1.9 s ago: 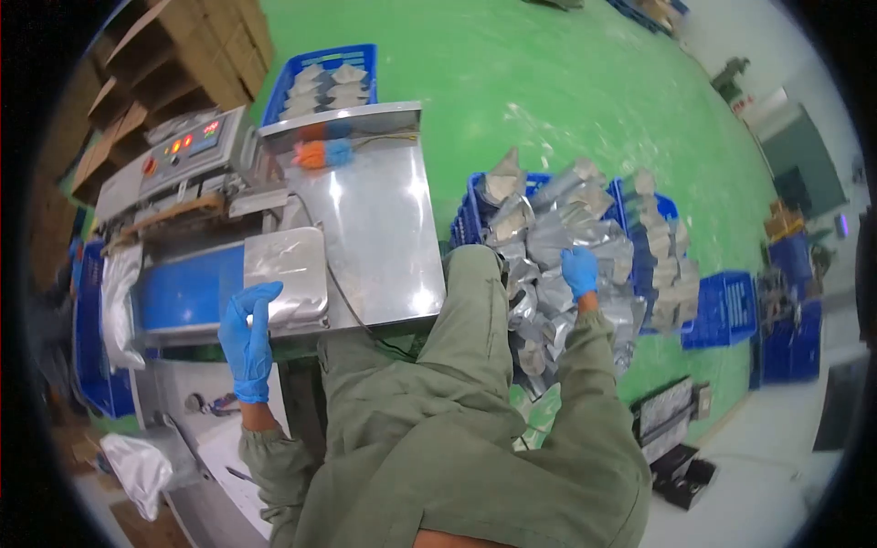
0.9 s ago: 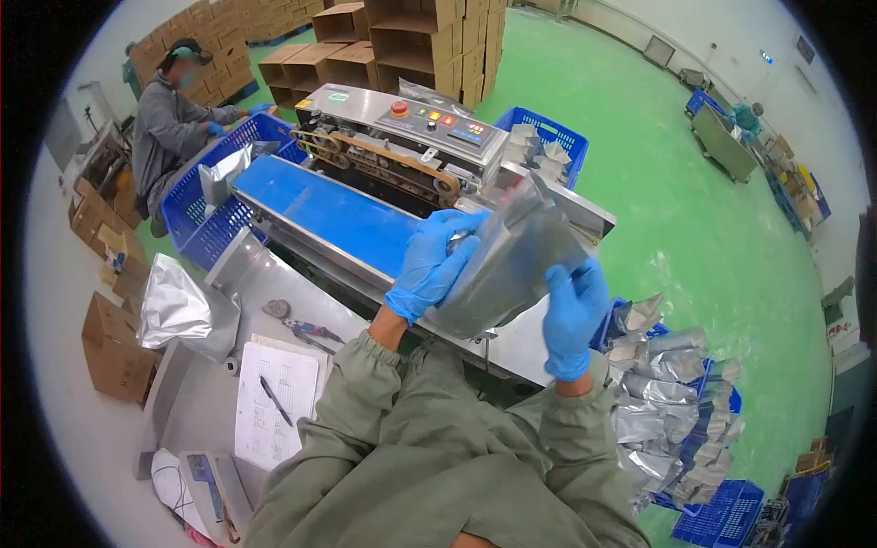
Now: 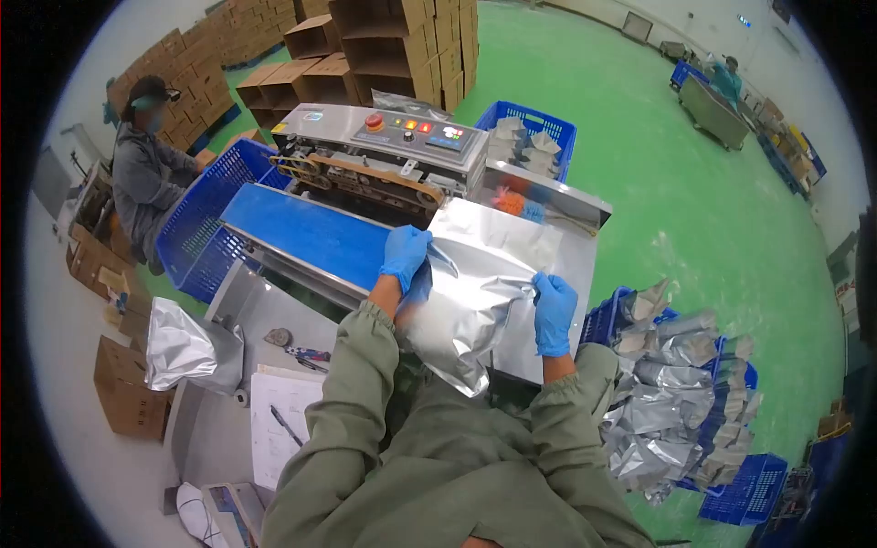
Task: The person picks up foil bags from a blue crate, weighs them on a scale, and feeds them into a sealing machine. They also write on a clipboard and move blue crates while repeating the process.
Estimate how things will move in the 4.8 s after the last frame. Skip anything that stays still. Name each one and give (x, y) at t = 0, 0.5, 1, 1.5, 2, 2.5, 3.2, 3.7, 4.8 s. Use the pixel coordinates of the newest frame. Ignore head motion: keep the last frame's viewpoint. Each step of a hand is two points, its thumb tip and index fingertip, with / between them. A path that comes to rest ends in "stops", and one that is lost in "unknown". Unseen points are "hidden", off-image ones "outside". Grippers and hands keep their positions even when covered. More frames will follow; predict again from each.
silver foil bag: (470, 290) (430, 276) (419, 246) (388, 248) (388, 248) (388, 248) hidden hidden hidden
silver foil bag: hidden hidden hidden (652, 411) (654, 410) (685, 372) (499, 256) (468, 254) (405, 258)
left hand: (429, 234)/(422, 241) (393, 216)/(387, 226) (382, 240)/(381, 220) (473, 296)/(476, 291) (464, 318)/(472, 316) (484, 322)/(492, 314) (459, 240)/(460, 233) (400, 191)/(404, 196) (369, 205)/(364, 194)
right hand: (540, 277)/(534, 290) (497, 258)/(495, 271) (466, 271)/(461, 279) (673, 425)/(669, 433) (659, 423)/(662, 424) (726, 356)/(715, 367) (568, 276)/(564, 266) (545, 284)/(542, 290) (447, 247)/(443, 259)

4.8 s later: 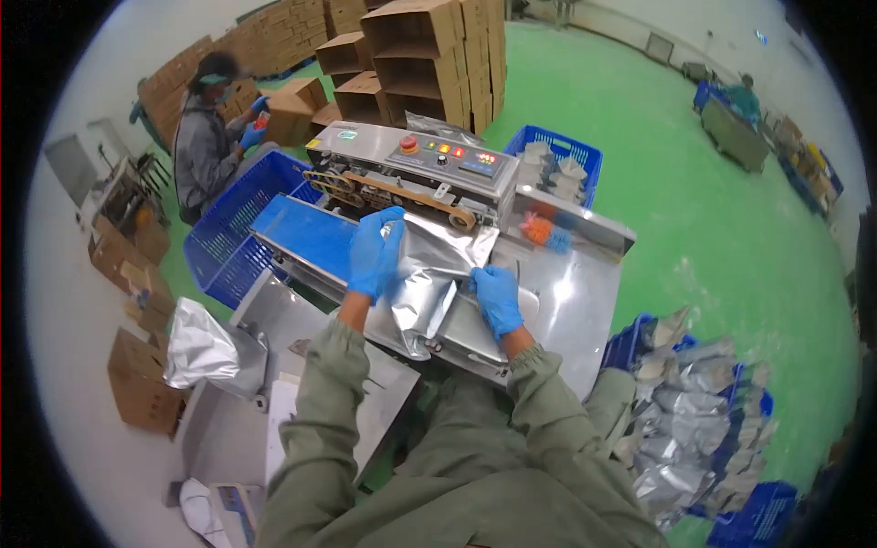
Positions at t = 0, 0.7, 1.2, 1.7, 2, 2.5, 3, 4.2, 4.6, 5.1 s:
silver foil bag: (432, 278) (259, 208) (259, 208) (259, 208) (259, 208) (259, 208) (259, 208) hidden hidden hidden
silver foil bag: hidden (649, 489) (688, 439) (593, 276) (531, 279) (502, 270) (482, 314) (291, 225) stops
labeled silver foil bag: (667, 330) (667, 330) (667, 330) (667, 330) (667, 330) (667, 330) (667, 330) (672, 330) (673, 316) (594, 268)
left hand: (403, 226)/(398, 214) (463, 319)/(467, 318) (498, 344)/(507, 347) (530, 286)/(525, 233) (467, 255)/(471, 259) (445, 224)/(447, 232) (450, 252)/(442, 263) (484, 316)/(488, 313) (502, 341)/(507, 337) (516, 276)/(516, 240)
right hand: (476, 270)/(471, 281) (662, 506)/(655, 517) (695, 448)/(686, 457) (688, 301)/(682, 327) (609, 309)/(599, 305) (572, 304)/(567, 316) (554, 304)/(549, 317) (691, 328)/(692, 334) (693, 318)/(692, 321) (688, 254)/(675, 260)

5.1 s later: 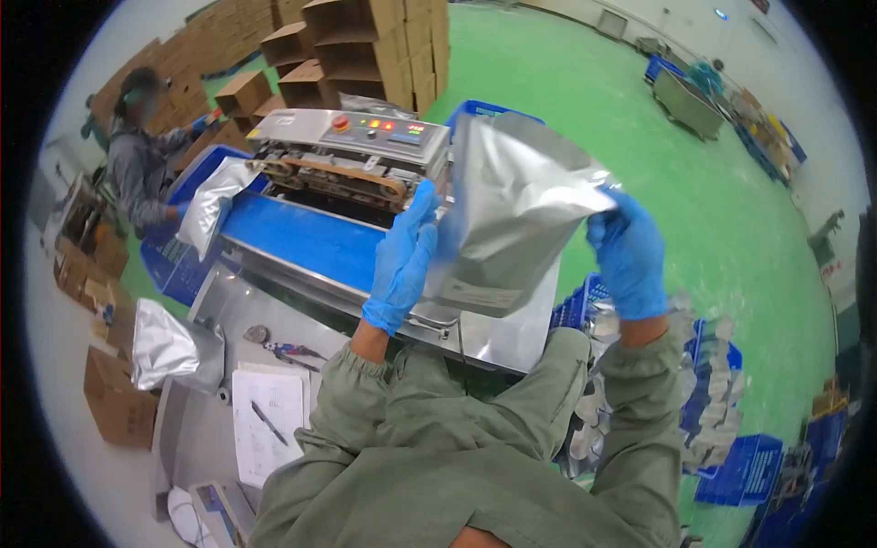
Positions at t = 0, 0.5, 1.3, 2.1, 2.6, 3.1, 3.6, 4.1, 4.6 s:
labeled silver foil bag: (510, 212) (453, 232) (435, 278) (353, 251) (229, 212) (229, 212) (229, 212) (229, 212) hidden
labeled silver foil bag: (610, 325) (610, 325) (610, 325) (610, 325) (612, 328) (614, 306) (483, 225) (452, 221) (443, 277)
left hand: (431, 226)/(429, 193) (389, 220)/(395, 222) (397, 225)/(395, 237) (328, 200)/(326, 191) (384, 292)/(318, 245) (440, 324)/(354, 248) (415, 226)/(418, 207) (371, 200)/(384, 212) (399, 221)/(397, 235)
right hand: (610, 191)/(596, 197) (527, 239)/(531, 227) (502, 263)/(499, 274) (392, 244)/(400, 243) (635, 314)/(639, 319) (638, 296)/(640, 294) (569, 230)/(566, 207) (501, 243)/(504, 244) (506, 264)/(500, 276)

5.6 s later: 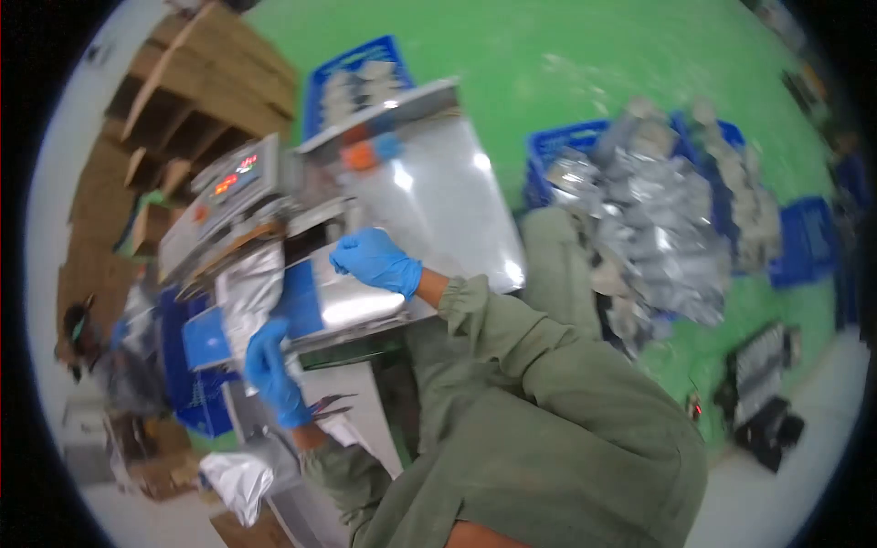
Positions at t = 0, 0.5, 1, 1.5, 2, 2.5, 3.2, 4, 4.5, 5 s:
labeled silver foil bag: (252, 299) (206, 345) (206, 345) (206, 345) hidden hidden hidden hidden hidden hidden
labeled silver foil bag: hidden (604, 235) (599, 216) (519, 185) (267, 281) (292, 265) (350, 285) (243, 325) (230, 326) (230, 326)
silver foil bag: hidden hidden hidden hidden hidden hidden hidden hidden (610, 261) (568, 211)
left hand: (273, 338)/(279, 327) (318, 333)/(326, 329) (321, 365)/(329, 362) (345, 345)/(350, 340) (248, 305)/(238, 278) (223, 281)/(233, 280) (285, 254)/(292, 265) (253, 320)/(249, 308) (314, 342)/(319, 334) (339, 335)/(341, 327)
right hand: (340, 268)/(344, 267) (586, 203)/(593, 189) (598, 204)/(605, 200) (578, 121)/(578, 121) (309, 175)/(313, 181) (354, 230)/(358, 235) (391, 228)/(397, 243) (300, 288)/(303, 289) (607, 229)/(617, 219) (615, 167)/(615, 165)

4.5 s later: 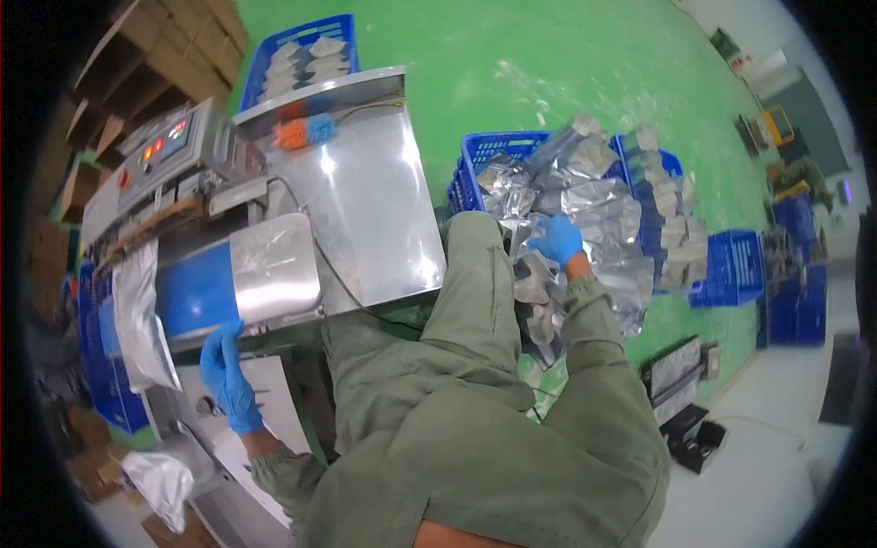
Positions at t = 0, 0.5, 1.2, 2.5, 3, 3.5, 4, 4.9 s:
silver foil bag: (534, 271) (504, 220) (175, 315) (213, 286) (155, 293) (134, 322) stops
silver foil bag: hidden hidden hidden hidden (532, 289) (541, 283) (528, 260) (135, 315)
left hand: (228, 336)/(233, 328) (253, 330)/(256, 322) (161, 289)/(157, 273) (171, 247)/(179, 260) (190, 310)/(196, 296) (242, 304)/(250, 296) (280, 317)/(283, 306) (152, 281)/(156, 277)
right hand: (533, 239)/(544, 230) (556, 181)/(556, 180) (234, 222)/(228, 218) (239, 220)/(251, 230) (273, 251)/(278, 252) (557, 270)/(569, 274) (599, 203)/(582, 209) (259, 235)/(267, 230)

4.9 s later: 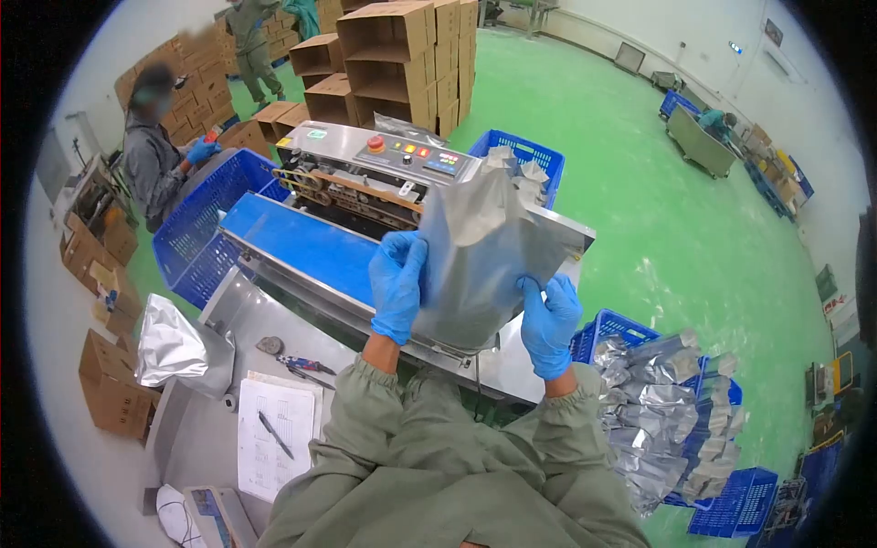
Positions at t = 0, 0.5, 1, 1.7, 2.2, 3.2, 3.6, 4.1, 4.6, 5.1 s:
silver foil bag: (486, 260) (474, 285) (431, 294) (419, 259) (400, 263) (400, 263) (400, 263) hidden hidden hidden
silver foil bag: hidden hidden hidden hidden (583, 470) (512, 278) (489, 268) (489, 270) (445, 299) (383, 277)
left hand: (422, 242)/(424, 243) (432, 229)/(430, 241) (399, 238)/(396, 250) (400, 279)/(403, 268) (474, 324)/(479, 326) (447, 263)/(451, 252) (432, 241)/(437, 243) (436, 222)/(436, 235) (409, 244)/(402, 257) (355, 216)/(347, 209)
right hand: (523, 286)/(533, 288) (538, 286)/(532, 288) (493, 280)/(488, 291) (461, 316)/(458, 318) (594, 464)/(598, 474) (596, 277)/(576, 280) (530, 288)/(537, 282) (554, 286)/(547, 293) (505, 290)/(504, 302) (432, 268)/(431, 275)

